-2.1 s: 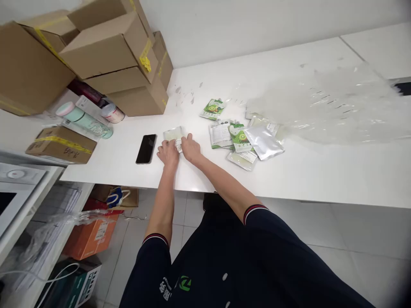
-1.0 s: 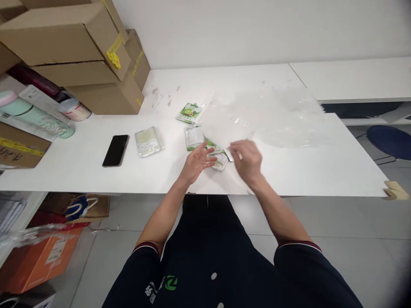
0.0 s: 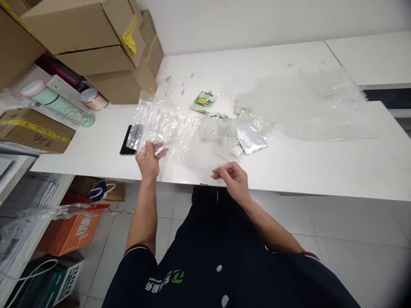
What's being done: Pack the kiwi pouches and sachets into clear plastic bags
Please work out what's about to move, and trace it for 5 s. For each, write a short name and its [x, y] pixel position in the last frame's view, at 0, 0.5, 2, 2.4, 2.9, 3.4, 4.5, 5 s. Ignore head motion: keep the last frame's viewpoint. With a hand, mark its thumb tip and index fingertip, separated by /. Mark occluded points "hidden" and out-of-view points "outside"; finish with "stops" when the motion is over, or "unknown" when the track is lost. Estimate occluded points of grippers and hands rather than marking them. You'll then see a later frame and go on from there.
silver foil pouch: [251, 137] [249, 132] [202, 178] [204, 172] [200, 166] [198, 171] [200, 144] [189, 142]
clear plastic bag: [183, 137] [201, 155] [213, 154] [213, 154] [204, 148] [197, 152] [199, 141] [189, 140]
left hand: [151, 143]/[158, 145] [159, 159]/[161, 164] [191, 186]/[196, 179] [193, 185]/[198, 182] [198, 157]/[192, 160] [199, 188]/[200, 170] [189, 141]/[183, 135] [177, 135]/[175, 127]
right hand: [219, 169]/[221, 173] [245, 144]/[259, 131] [201, 197]/[202, 180] [210, 190]/[197, 181] [206, 159]/[201, 161] [206, 160]/[203, 158] [207, 142]/[201, 128] [200, 143]/[200, 144]

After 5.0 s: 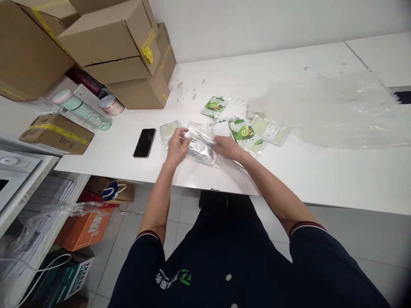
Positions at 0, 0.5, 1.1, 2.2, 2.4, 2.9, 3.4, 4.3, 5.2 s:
silver foil pouch: [201, 145] [185, 144] [176, 143] [180, 145] stops
clear plastic bag: [201, 144] [186, 143] [177, 143] [182, 145] stops
green kiwi pouch: [243, 133] [243, 133] [243, 133] [243, 133] [243, 133] [243, 133] [241, 134] [209, 165] [203, 167]
clear plastic bag: hidden hidden [300, 107] [256, 153] [243, 165] [234, 169] [228, 177] [226, 178] [228, 181]
left hand: [190, 138]/[188, 131] [188, 145]/[189, 138] [207, 138]/[207, 131] [237, 163]/[232, 147] [213, 157]/[205, 148] [221, 170]/[218, 160] [205, 169]/[194, 162] [199, 174]/[189, 164] [203, 167]/[198, 164]
right hand: [212, 147]/[212, 148] [190, 155]/[195, 154] [291, 124]/[289, 123] [288, 173]/[275, 170] [270, 186]/[259, 185] [262, 166]/[250, 162] [239, 134]/[245, 129] [210, 157]/[216, 157] [203, 166]/[206, 169]

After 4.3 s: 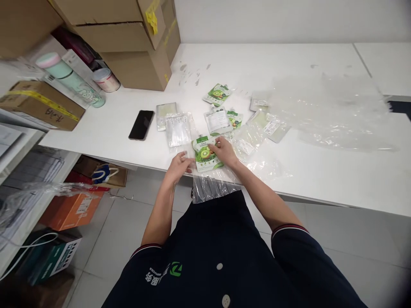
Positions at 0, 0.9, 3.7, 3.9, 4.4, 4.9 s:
green kiwi pouch: [206, 153] [201, 154] [225, 133] [204, 144] [185, 139] [186, 139]
clear plastic bag: [222, 167] [222, 169] [225, 131] [206, 143] [186, 138] [187, 140]
left hand: [195, 160]/[186, 151] [201, 154]/[195, 151] [223, 148]/[222, 147] [204, 152]/[203, 158] [192, 148]/[193, 142] [207, 144]/[211, 139]
right hand: [208, 145]/[214, 146] [201, 152]/[203, 157] [236, 147]/[229, 151] [216, 150]/[217, 154] [194, 145]/[191, 142] [292, 113]/[300, 102]

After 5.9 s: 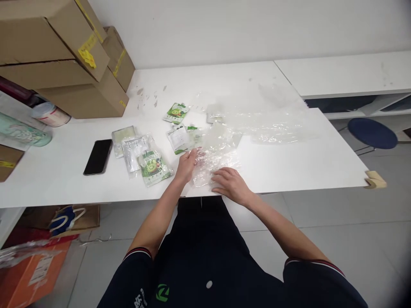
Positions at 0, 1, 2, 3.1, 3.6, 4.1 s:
pale green labelled sachet: [217, 145] [217, 145] [203, 177] [193, 179] [198, 177] [201, 173]
clear plastic bag: [217, 154] [203, 165] [197, 169] [193, 167] [195, 169] [199, 165]
left hand: [198, 145]/[202, 148] [193, 197]/[191, 179] [195, 199]/[196, 197] [179, 178]/[179, 181] [193, 195]/[192, 179] [185, 172]/[187, 169]
right hand: [214, 185]/[211, 178] [222, 154]/[215, 150] [213, 182]/[205, 181] [206, 171]/[209, 176] [204, 169]/[205, 163] [216, 171]/[212, 173]

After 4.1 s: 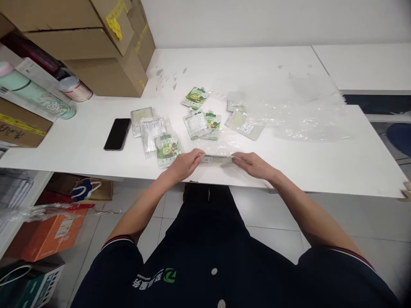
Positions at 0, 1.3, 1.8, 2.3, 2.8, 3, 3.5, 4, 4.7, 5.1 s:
pale green labelled sachet: [217, 159] [215, 153] [223, 142] [199, 158] [202, 155] [206, 157] stops
clear plastic bag: [217, 151] [217, 155] [226, 143] [199, 157] [204, 155] stops
kiwi pouch with white back: [196, 124] [196, 124] [196, 124] [196, 124] [196, 124] [196, 124] [196, 124] [197, 120] [189, 108] [247, 169]
clear plastic bag: hidden hidden hidden hidden hidden hidden [280, 93] [292, 77] [250, 147] [251, 156]
left hand: [202, 156]/[203, 154] [206, 167]/[213, 170] [207, 157]/[208, 156] [196, 164]/[193, 159] [206, 153]/[204, 154] [216, 141]/[213, 143] [205, 134]/[201, 130] [202, 132]/[199, 125] [185, 112]/[187, 114] [244, 183]/[247, 181]
right hand: [233, 160]/[227, 161] [228, 153]/[232, 154] [227, 156]/[226, 155] [205, 164]/[207, 147] [236, 135]/[235, 132] [245, 121]/[255, 109] [249, 99]/[258, 91] [322, 46]/[308, 54] [263, 180]/[258, 184] [268, 183]/[261, 187]

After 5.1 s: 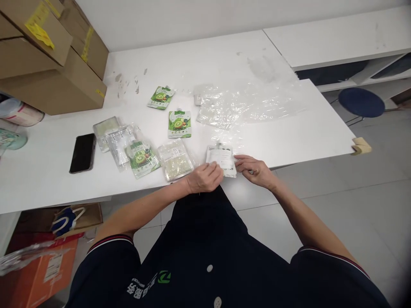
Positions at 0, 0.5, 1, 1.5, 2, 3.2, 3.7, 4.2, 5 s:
kiwi pouch with white back: [221, 160] [223, 158] [224, 157] [224, 163] [223, 163] [226, 150] [219, 145] [220, 143] [225, 142]
clear plastic bag: [223, 147] [222, 147] [221, 151] [221, 151] [223, 148] [225, 140] [219, 139] [220, 138] [226, 141]
left hand: [220, 175]/[222, 171] [229, 178]/[229, 176] [207, 180]/[212, 177] [212, 177]/[214, 173] [213, 176]/[217, 175] [215, 147]/[210, 155] [204, 136]/[204, 132] [212, 162]/[214, 139] [214, 139]/[207, 142]
right hand: [243, 169]/[238, 174] [235, 166]/[238, 153] [230, 149]/[230, 149] [230, 151]/[226, 154] [231, 178]/[226, 164] [243, 147]/[238, 151] [229, 136]/[232, 133] [236, 148]/[227, 138] [244, 134]/[243, 135]

